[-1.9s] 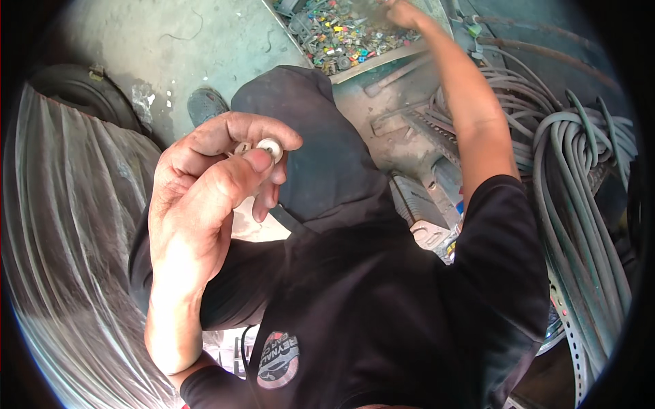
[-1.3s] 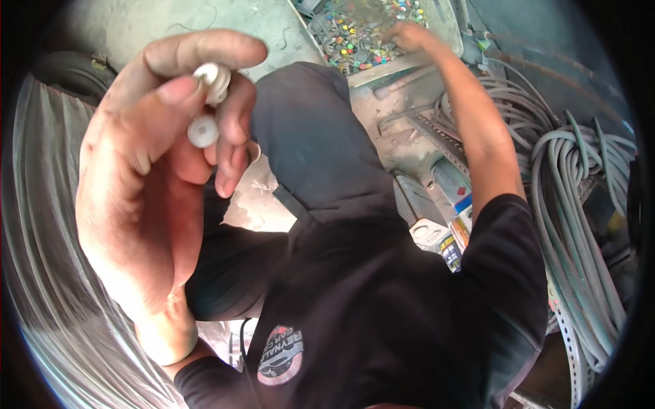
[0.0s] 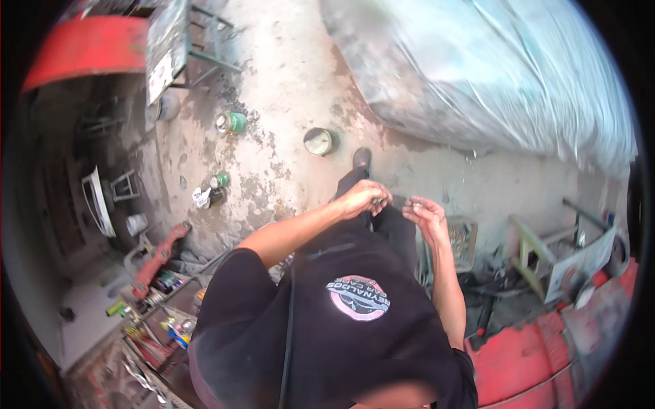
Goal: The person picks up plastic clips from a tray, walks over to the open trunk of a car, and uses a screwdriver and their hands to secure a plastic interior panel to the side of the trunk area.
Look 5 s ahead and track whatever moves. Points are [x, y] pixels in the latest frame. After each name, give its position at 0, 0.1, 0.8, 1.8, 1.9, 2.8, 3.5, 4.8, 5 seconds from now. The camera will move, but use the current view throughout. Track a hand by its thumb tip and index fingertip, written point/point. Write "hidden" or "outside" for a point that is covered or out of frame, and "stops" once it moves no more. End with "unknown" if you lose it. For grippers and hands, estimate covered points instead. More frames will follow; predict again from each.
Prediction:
bunch of white plastic clips: [377, 200] [349, 191] [282, 72] [208, 10] outside hidden hidden hidden hidden
small plastic trim clip: [414, 206] [408, 178] [326, 57] hidden hidden hidden hidden hidden hidden
left hand: [383, 195]/[389, 200] [354, 185]/[361, 188] [280, 64]/[287, 62] [207, 7]/[210, 7] outside outside outside unknown
right hand: [417, 206]/[412, 198] [409, 179]/[403, 174] [325, 50]/[325, 55] outside outside outside unknown

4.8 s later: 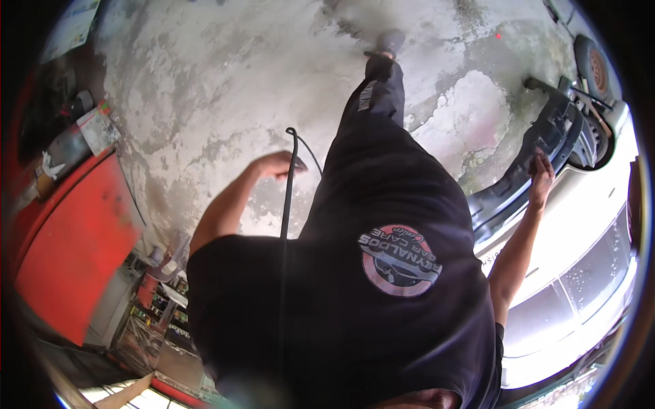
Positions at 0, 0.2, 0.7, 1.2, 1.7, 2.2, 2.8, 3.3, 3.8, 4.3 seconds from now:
left hand: [295, 172]/[300, 172] [352, 95]/[351, 99] unknown
right hand: [534, 149]/[529, 143] [534, 103]/[526, 98] [521, 85]/[515, 81] unknown

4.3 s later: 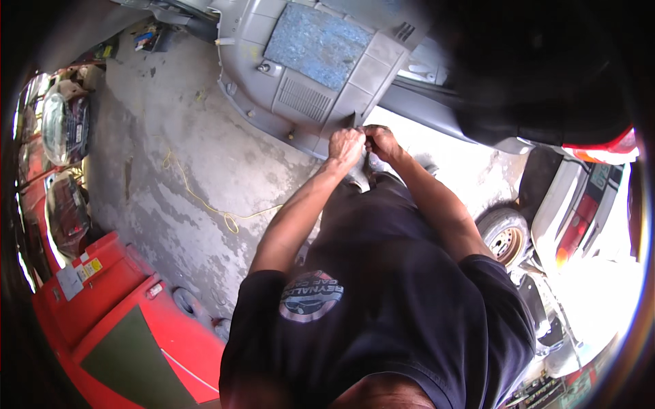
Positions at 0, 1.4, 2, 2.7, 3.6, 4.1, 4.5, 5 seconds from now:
left hand: [360, 137]/[356, 138] [363, 144]/[358, 150] [362, 140]/[367, 137] [355, 134]/[366, 132] [353, 136]/[361, 133] [351, 131]/[359, 134] [362, 100]/[361, 124] [343, 130]/[361, 130]
right hand: [366, 131]/[362, 134] [371, 140]/[380, 147] [362, 136]/[369, 141] [354, 136]/[359, 135] [346, 137]/[354, 139] [349, 133]/[355, 136] stops

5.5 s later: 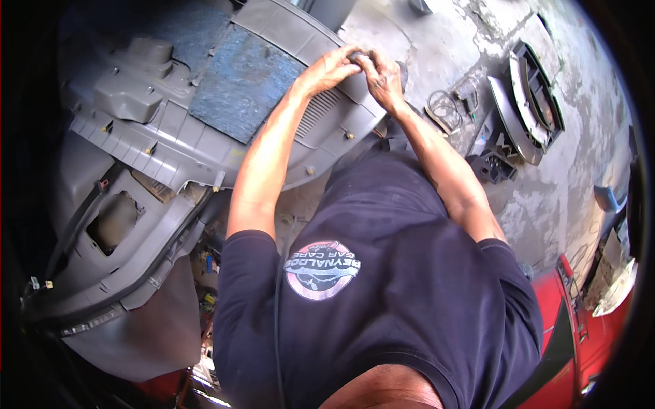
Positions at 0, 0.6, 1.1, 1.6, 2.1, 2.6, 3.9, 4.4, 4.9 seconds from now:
left hand: [360, 71]/[363, 54] [363, 58]/[367, 47] [359, 59]/[361, 49] [362, 60]/[360, 50] [356, 65]/[358, 54] [349, 71]/[355, 58] [351, 62]/[359, 77] [363, 61]/[355, 79] [361, 38]/[356, 59]
right hand: [362, 59]/[368, 63] [364, 52]/[365, 54] [366, 61]/[364, 56] [366, 62]/[365, 54] [363, 67]/[367, 65] [362, 73]/[367, 68] [362, 72]/[361, 67] [361, 70]/[353, 68] [367, 56]/[355, 55]

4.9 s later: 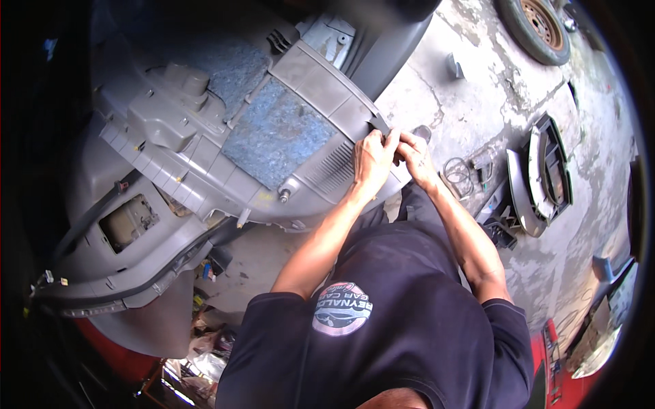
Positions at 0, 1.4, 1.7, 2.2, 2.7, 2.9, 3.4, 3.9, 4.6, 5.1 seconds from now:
left hand: [395, 131]/[386, 148] [394, 139]/[390, 150] [393, 139]/[390, 149] [387, 136]/[393, 151] [391, 133]/[393, 148] [396, 135]/[394, 143] [386, 137]/[388, 135] [379, 161]/[382, 159] [365, 181]/[369, 180] [408, 125]/[413, 121]
right hand: [397, 143]/[386, 136] [398, 135]/[396, 137] [396, 136]/[397, 136] [397, 134]/[396, 137] [396, 138]/[397, 136] [400, 138]/[398, 132] [395, 131]/[402, 121] [415, 115]/[416, 106] [413, 110]/[415, 107] [415, 116]/[413, 113]

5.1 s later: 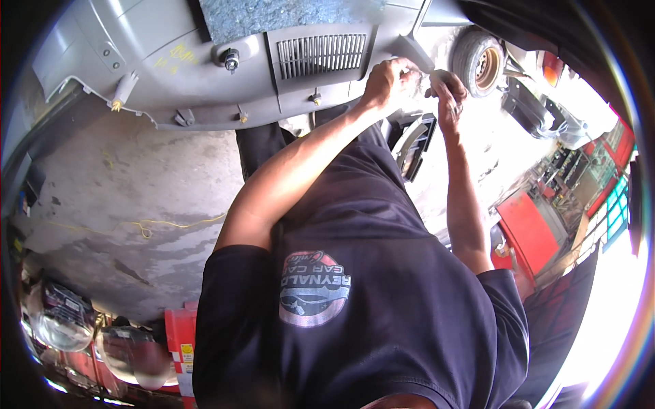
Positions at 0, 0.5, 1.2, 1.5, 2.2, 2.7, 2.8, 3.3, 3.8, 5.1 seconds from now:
gray plastic interior trim panel: [241, 26] [241, 26] [241, 26] [241, 26] outside outside hidden outside outside outside
left hand: [415, 76]/[414, 74] [421, 74]/[419, 75] [297, 78]/[315, 93] [250, 78]/[277, 83] [59, 94]/[72, 99] [73, 64]/[68, 52] [70, 67]/[65, 57] [81, 77]/[68, 64] [136, 65]/[145, 58] unknown
right hand: [434, 78]/[430, 73] [431, 74]/[431, 72] [358, 109]/[348, 95] [278, 131]/[247, 124] [179, 91]/[158, 58] [98, 56]/[98, 10] [90, 61]/[90, 9] [110, 69]/[106, 16] [155, 69]/outside [414, 46]/[401, 27]

